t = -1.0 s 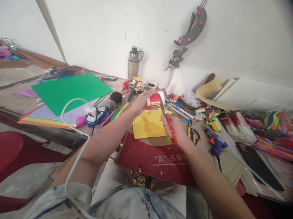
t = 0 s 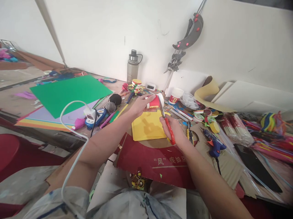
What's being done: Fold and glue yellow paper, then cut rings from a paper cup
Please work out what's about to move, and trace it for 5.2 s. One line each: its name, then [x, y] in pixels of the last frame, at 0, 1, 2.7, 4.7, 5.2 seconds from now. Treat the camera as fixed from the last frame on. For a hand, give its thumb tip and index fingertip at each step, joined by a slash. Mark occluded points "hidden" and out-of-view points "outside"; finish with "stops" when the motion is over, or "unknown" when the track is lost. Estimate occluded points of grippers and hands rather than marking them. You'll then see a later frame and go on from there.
left hand: [158, 95]/[156, 97] [158, 97]/[156, 98] [158, 102]/[154, 98] [157, 100]/[155, 93] [157, 100]/[156, 94]

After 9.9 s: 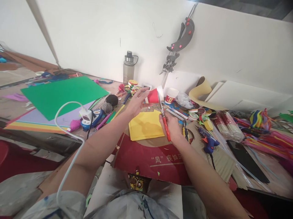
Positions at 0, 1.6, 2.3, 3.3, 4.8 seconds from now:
red and white paper cup: [154, 96] [154, 101] [155, 98] [146, 92] [146, 90]
red-handled scissors: [164, 119] [164, 117] [174, 111] [165, 116] [166, 117]
left hand: [151, 92]/[151, 90] [154, 97]/[151, 94] [151, 91]/[155, 96] [140, 84]/[146, 90] [142, 84]/[144, 89]
right hand: [160, 116]/[162, 120] [157, 112]/[159, 120] [165, 106]/[169, 111] [156, 113]/[162, 118] [157, 113]/[161, 121]

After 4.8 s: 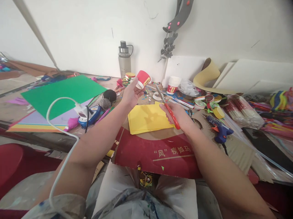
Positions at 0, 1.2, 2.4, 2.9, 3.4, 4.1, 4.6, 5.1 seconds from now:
red and white paper cup: [143, 79] [147, 78] [147, 79] [148, 79] [147, 77] [148, 81] stops
red-handled scissors: [167, 107] [163, 109] [163, 110] [162, 110] [162, 110] [161, 109] [161, 110] [159, 111]
left hand: [137, 73]/[141, 79] [143, 75]/[144, 81] [144, 77]/[144, 79] [144, 76]/[144, 78] [142, 76]/[139, 78] [141, 76]/[144, 79] [141, 75]/[146, 80] [140, 73]/[147, 80]
right hand: [157, 103]/[162, 112] [151, 107]/[162, 116] [154, 108]/[159, 117] [157, 111]/[159, 118] [157, 110]/[163, 116] [150, 109]/[162, 116] [150, 109]/[160, 117] [148, 110]/[159, 114]

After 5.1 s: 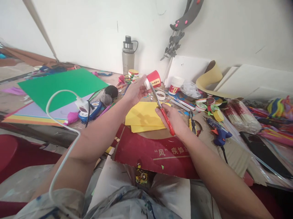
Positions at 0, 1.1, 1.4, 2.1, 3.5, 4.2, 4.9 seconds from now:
left hand: [145, 70]/[151, 78] [146, 71]/[151, 78] [145, 70]/[150, 80] [149, 73]/[148, 72] [149, 72]/[151, 80] [148, 71]/[148, 74] [150, 73]/[151, 80]

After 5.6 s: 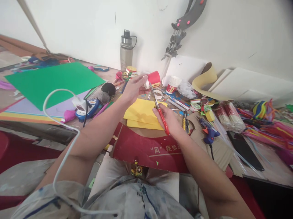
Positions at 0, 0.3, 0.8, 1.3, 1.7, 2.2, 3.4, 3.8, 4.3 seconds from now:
red and white paper cup: [153, 80] [154, 82] [154, 81] [155, 81] [156, 81] [157, 81] [158, 82] [158, 82] [159, 85]
left hand: [149, 73]/[150, 75] [150, 74]/[151, 77] [150, 72]/[152, 75] [151, 73]/[152, 76] [153, 75]/[153, 75] [153, 75]/[153, 76] [157, 80]/[156, 78] [156, 79]/[156, 75] [157, 86]/[156, 80]

